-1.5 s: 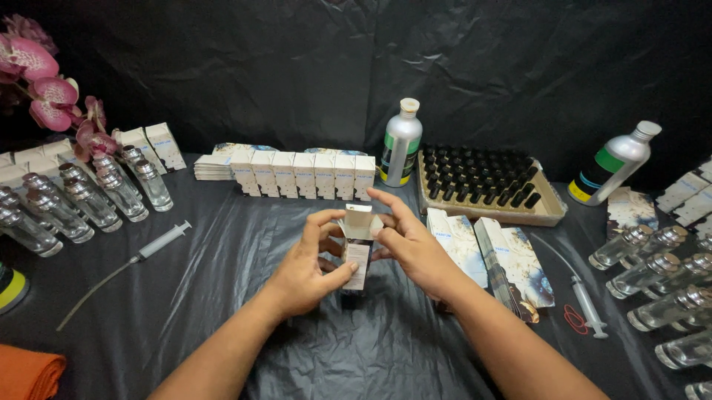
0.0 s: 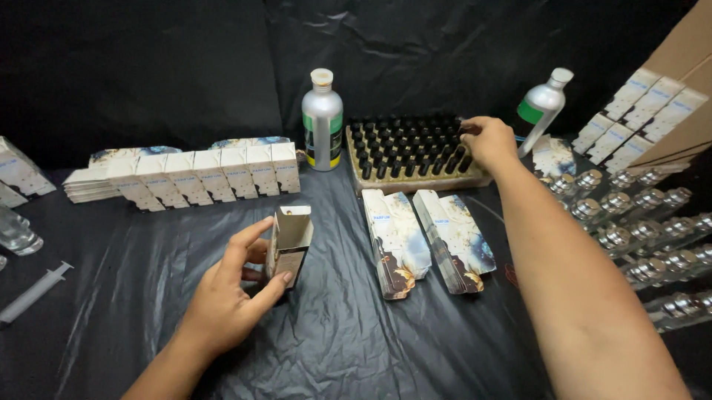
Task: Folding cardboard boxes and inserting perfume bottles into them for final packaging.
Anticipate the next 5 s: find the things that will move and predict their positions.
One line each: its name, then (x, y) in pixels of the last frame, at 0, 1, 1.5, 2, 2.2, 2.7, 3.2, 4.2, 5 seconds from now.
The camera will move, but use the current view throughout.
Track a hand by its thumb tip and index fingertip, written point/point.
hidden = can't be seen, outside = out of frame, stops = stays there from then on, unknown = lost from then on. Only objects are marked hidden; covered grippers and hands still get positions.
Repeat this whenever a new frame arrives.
white patterned perfume box: (288, 251) (271, 250) (273, 255) (278, 257) (276, 260) (274, 262) (268, 262) (275, 262) (273, 266)
small black-capped perfume bottle: (462, 129) (362, 103) (265, 220) hidden hidden hidden hidden hidden hidden
left hand: (286, 281)/(271, 221) (271, 269)/(258, 224) (274, 276)/(259, 229) (280, 278)/(268, 231) (282, 274)/(265, 229) (280, 275)/(263, 225) (273, 272)/(247, 211) (275, 272)/(250, 224) (274, 273)/(244, 224)
right hand: (464, 137)/(462, 126) (376, 77)/(374, 56) (277, 202)/(277, 170) (269, 233)/(265, 208) (268, 239)/(268, 216) (260, 236)/(261, 207) (265, 246)/(268, 228) (278, 229)/(269, 211) (274, 242)/(265, 233)

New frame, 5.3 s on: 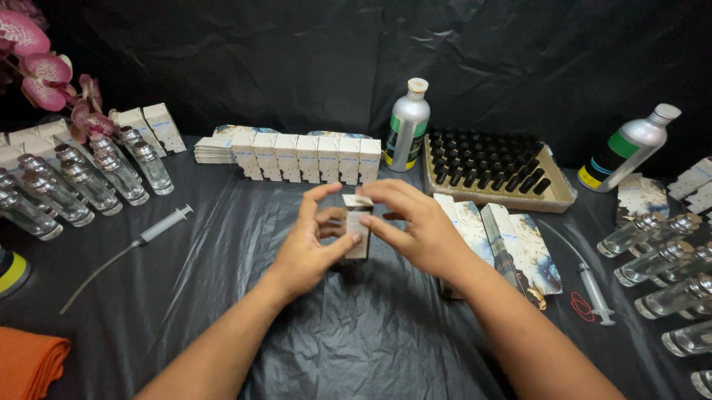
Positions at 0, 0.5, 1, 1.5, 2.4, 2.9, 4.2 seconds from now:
white patterned perfume box: (356, 228) (350, 215) (351, 221) (292, 190) (224, 157) stops
left hand: (356, 238)/(337, 187) (353, 225)/(338, 186) (336, 230)/(336, 193) (281, 196)/(271, 168) (219, 160)/(219, 137) (221, 159)/(220, 136) (222, 172)/(208, 138)
right hand: (361, 219)/(357, 195) (333, 247)/(360, 212) (371, 236)/(354, 201) (374, 235)/(361, 209) (364, 247)/(354, 233) stops

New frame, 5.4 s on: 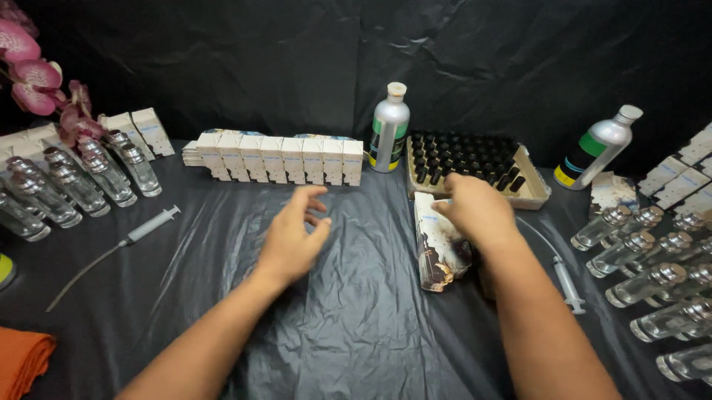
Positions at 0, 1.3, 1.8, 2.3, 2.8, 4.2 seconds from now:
left hand: (327, 222)/(324, 189) (337, 230)/(345, 224) (335, 230)/(340, 206) (352, 250)/(356, 239) (353, 241)/(352, 240) (360, 244)/(359, 238)
right hand: (440, 209)/(448, 195) (365, 217)/(367, 201) (353, 218)/(356, 205) (352, 209)/(379, 163) (345, 241)/(341, 232) (344, 232)/(340, 223)

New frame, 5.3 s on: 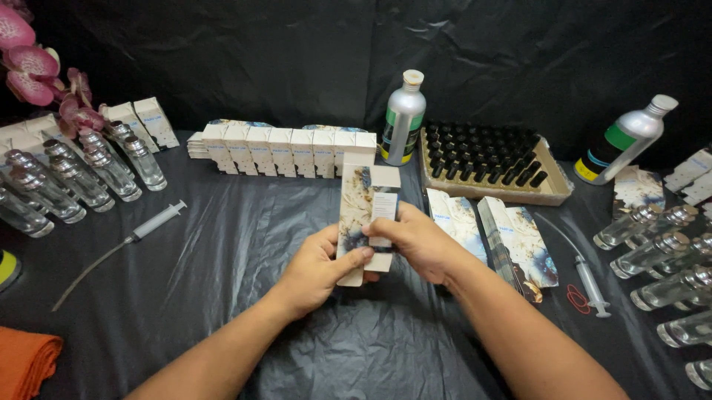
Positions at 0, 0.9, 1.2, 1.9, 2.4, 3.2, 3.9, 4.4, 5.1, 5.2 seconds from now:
white patterned perfume box: (368, 219) (363, 194) (351, 218) (353, 238) (362, 244) (374, 268) stops
left hand: (377, 248)/(373, 242) (333, 219)/(327, 207) (324, 217)/(329, 209) (344, 236)/(337, 190) (356, 252)/(354, 206) (369, 271)/(371, 229) stops
right hand: (366, 230)/(358, 220) (400, 175)/(414, 155) (354, 238)/(348, 184) (355, 239)/(353, 202) (365, 241)/(365, 203) (367, 207)/(367, 197) (375, 203)/(370, 194) (376, 205)/(366, 196) (365, 208)/(366, 197) (368, 207)/(367, 197)

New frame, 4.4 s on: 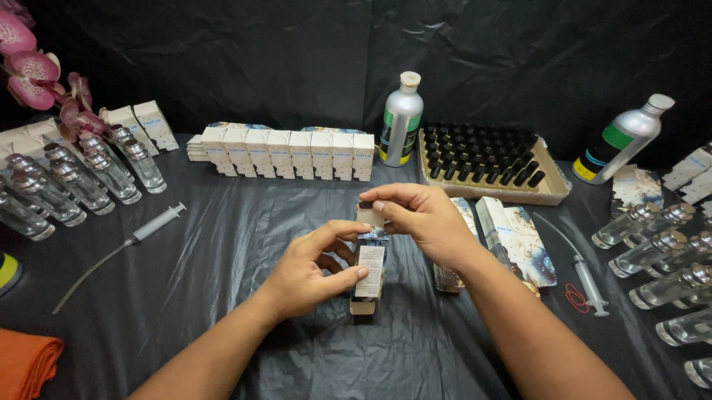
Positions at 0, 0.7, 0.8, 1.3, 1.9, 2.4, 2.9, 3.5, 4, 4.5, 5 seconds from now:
white patterned perfume box: (368, 267) (372, 271) (371, 270) (369, 268) (364, 257) (363, 257) (361, 256) (350, 219) (367, 234) (360, 234) (362, 242)
left hand: (363, 270)/(367, 228) (366, 274)/(369, 232) (365, 274)/(367, 232) (363, 272)/(367, 229) (356, 262)/(346, 218) (356, 259)/(349, 220) (353, 258)/(342, 208) (329, 219)/(320, 188) (358, 258)/(357, 214) (353, 252)/(340, 193) (359, 260)/(353, 206)
right hand: (373, 205)/(363, 196) (363, 208)/(364, 198) (365, 207)/(365, 197) (371, 204)/(364, 195) (373, 207)/(354, 202) (370, 212)/(354, 205) (370, 225)/(357, 220) (365, 246)/(355, 198) (365, 237)/(364, 171) (359, 228)/(360, 193) (370, 208)/(359, 211)

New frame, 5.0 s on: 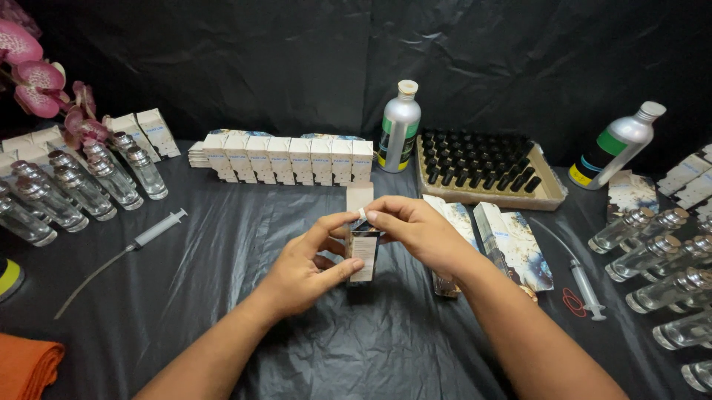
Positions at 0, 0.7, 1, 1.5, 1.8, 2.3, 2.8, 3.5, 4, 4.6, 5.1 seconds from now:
white patterned perfume box: (362, 247) (367, 256) (370, 259) (368, 258) (368, 258) (370, 260) (368, 259) (366, 258) (358, 251) (355, 244) (353, 238)
left hand: (358, 264)/(352, 211) (362, 271)/(361, 226) (366, 274)/(366, 228) (365, 272)/(367, 227) (363, 271)/(365, 226) (364, 274)/(366, 230) (364, 272)/(364, 227) (362, 271)/(364, 227) (353, 266)/(353, 211) (350, 262)/(338, 198) (349, 257)/(336, 197)
right hand: (369, 213)/(358, 216) (366, 208)/(364, 197) (367, 210)/(366, 198) (370, 208)/(367, 197) (371, 207)/(366, 196) (365, 210)/(363, 200) (368, 205)/(366, 197) (372, 202)/(365, 196) (363, 220)/(358, 189) (374, 218)/(359, 181) (368, 222)/(366, 176)

